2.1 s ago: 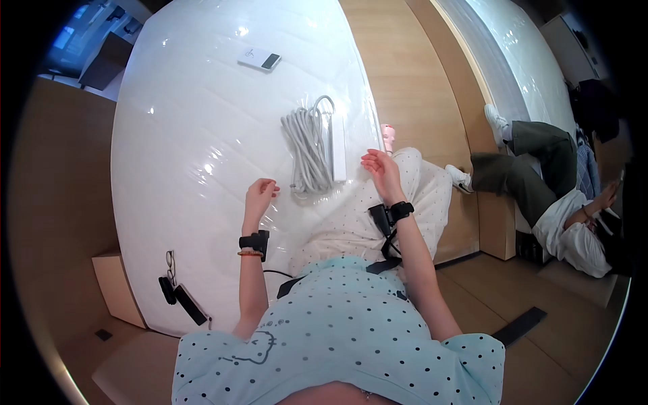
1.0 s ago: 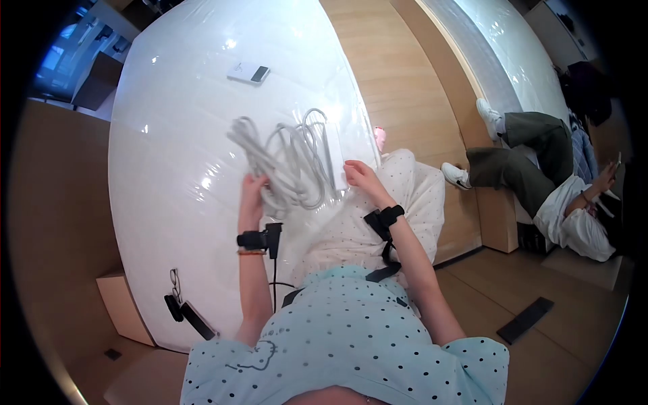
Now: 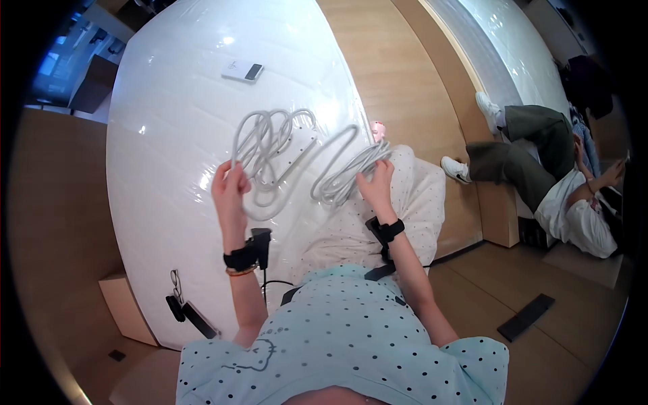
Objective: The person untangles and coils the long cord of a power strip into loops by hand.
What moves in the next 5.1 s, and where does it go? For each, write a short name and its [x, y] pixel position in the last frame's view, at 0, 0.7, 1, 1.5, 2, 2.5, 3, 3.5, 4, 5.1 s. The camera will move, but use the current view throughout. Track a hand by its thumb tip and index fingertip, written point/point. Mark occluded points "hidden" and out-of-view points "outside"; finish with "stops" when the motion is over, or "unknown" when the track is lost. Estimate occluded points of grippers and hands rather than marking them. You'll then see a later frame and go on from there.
white power strip with long grey cord: [296, 154] [288, 154] [300, 148] [293, 157] [291, 165] [325, 164] [311, 165] [313, 173] [308, 172] [305, 169]
left hand: [238, 166]/[240, 163] [280, 192]/[272, 176] [281, 178]/[256, 160] [277, 156]/[266, 156] [202, 125]/[197, 113] [305, 182]/[304, 164] [221, 169]/[239, 164] [224, 152]/[227, 157] [218, 188]/[204, 179] [247, 190]/[232, 189]
right hand: [360, 172]/[378, 161] [349, 188]/[347, 181] [373, 138]/[373, 146] [418, 136]/[398, 139] [408, 136]/[398, 142] [389, 151]/[373, 141] [368, 143]/[352, 154] [313, 217]/[306, 220] [366, 201]/[363, 197] [496, 176]/[496, 164]

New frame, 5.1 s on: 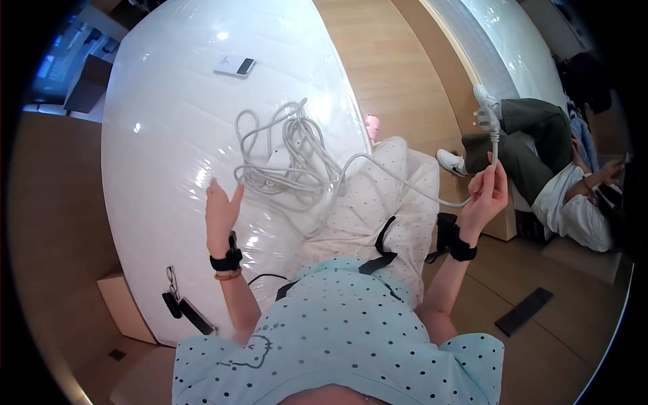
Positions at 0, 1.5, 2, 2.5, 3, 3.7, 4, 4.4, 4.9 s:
left hand: [239, 185]/[224, 184] [344, 179]/[338, 141] [294, 211]/[286, 196] [282, 197]/[271, 201] [289, 168]/[289, 165] [322, 190]/[301, 167] [335, 178]/[334, 163] [356, 210]/[343, 174] [350, 181]/[301, 133]
right hand: [491, 167]/[491, 154] [332, 183]/[343, 138] [350, 158]/[344, 136] [381, 146]/[380, 121] [325, 216]/[327, 183] [366, 197]/[362, 194] [371, 188]/[364, 186] [340, 194]/[335, 183] [325, 207]/[331, 191]

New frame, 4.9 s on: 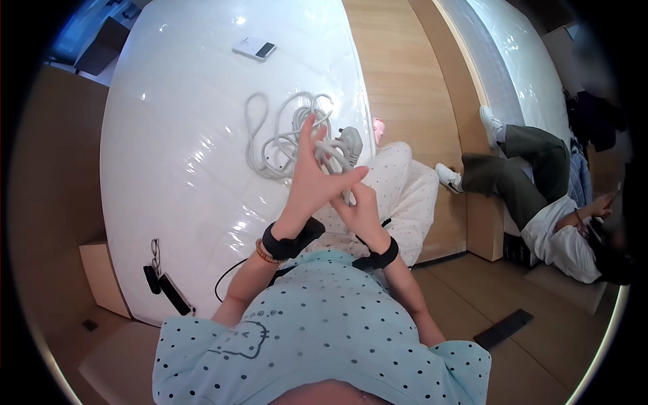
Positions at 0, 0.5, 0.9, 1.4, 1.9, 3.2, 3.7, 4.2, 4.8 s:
white power strip with long grey cord: [302, 140] [315, 149] [317, 148] [320, 147] [320, 142] [319, 146] [317, 139] [311, 147] [303, 134]
left hand: [359, 172]/[317, 119] [342, 194]/[362, 134] [340, 182]/[349, 122] [350, 199]/[368, 138] [356, 169]/[368, 139] [356, 171]/[368, 135] [347, 156]/[351, 134] [288, 123]/[303, 115] [323, 135]/[320, 124]
right hand: [327, 196]/[335, 181] [345, 189]/[346, 169] [356, 179]/[355, 179] [364, 172]/[360, 168] [364, 172]/[355, 168] [354, 171]/[352, 163] [341, 178]/[344, 157] [328, 200]/[336, 177] [326, 194]/[335, 168]

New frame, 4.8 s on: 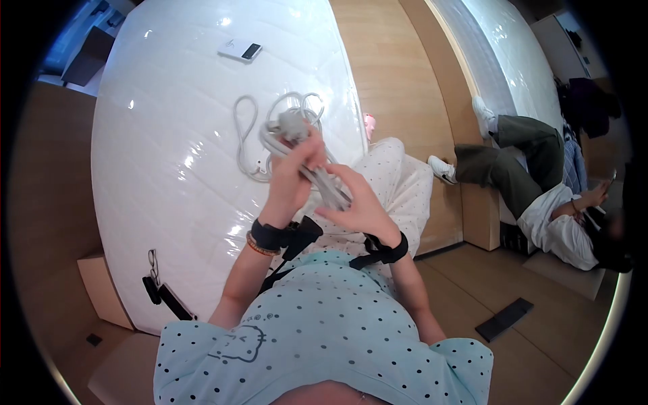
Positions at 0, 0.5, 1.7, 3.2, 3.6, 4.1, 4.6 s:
white power strip with long grey cord: [294, 140] [309, 145] [319, 154] [308, 152] stops
left hand: [314, 140]/[310, 129] [301, 161]/[283, 138] [310, 143]/[303, 119] [339, 173]/[340, 148] [329, 170]/[328, 153] [270, 183]/[259, 180] [297, 191]/[294, 198]
right hand: [320, 200]/[329, 172] [364, 182]/[363, 188] [346, 194]/[352, 181] [339, 208]/[353, 173] [334, 208]/[336, 188] [368, 198]/[366, 194] [369, 203]/[368, 198]

